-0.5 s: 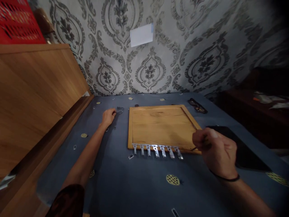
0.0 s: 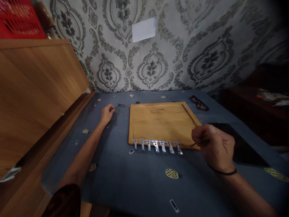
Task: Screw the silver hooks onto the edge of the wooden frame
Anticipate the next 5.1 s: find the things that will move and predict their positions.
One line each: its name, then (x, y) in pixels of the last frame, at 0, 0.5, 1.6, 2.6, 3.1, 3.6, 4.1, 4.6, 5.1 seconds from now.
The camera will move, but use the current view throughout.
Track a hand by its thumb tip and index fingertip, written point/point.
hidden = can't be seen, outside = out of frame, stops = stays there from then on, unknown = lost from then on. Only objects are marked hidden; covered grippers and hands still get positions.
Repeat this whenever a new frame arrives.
silver metal hook: (116, 109) (116, 115) (166, 169) (184, 148) (185, 148) (186, 147) (186, 148) (186, 149) (188, 150)
yellow and black screwdriver: (203, 139) (206, 139) (198, 191) (201, 156) (201, 156) (202, 156) (204, 156) (220, 148) (201, 157)
left hand: (116, 107)/(115, 106) (116, 114)/(114, 115) (153, 154)/(151, 152) (180, 152)/(176, 145) (185, 157)/(179, 147) (186, 156)/(180, 146) (187, 153)/(180, 146) (188, 156)/(183, 147) (188, 156)/(183, 148)
right hand: (205, 125)/(198, 142) (186, 132)/(192, 140) (177, 180)/(175, 181) (186, 151)/(185, 154) (187, 151)/(183, 152) (188, 151)/(185, 153) (190, 150)/(190, 158) (203, 142)/(200, 145) (195, 156)/(182, 145)

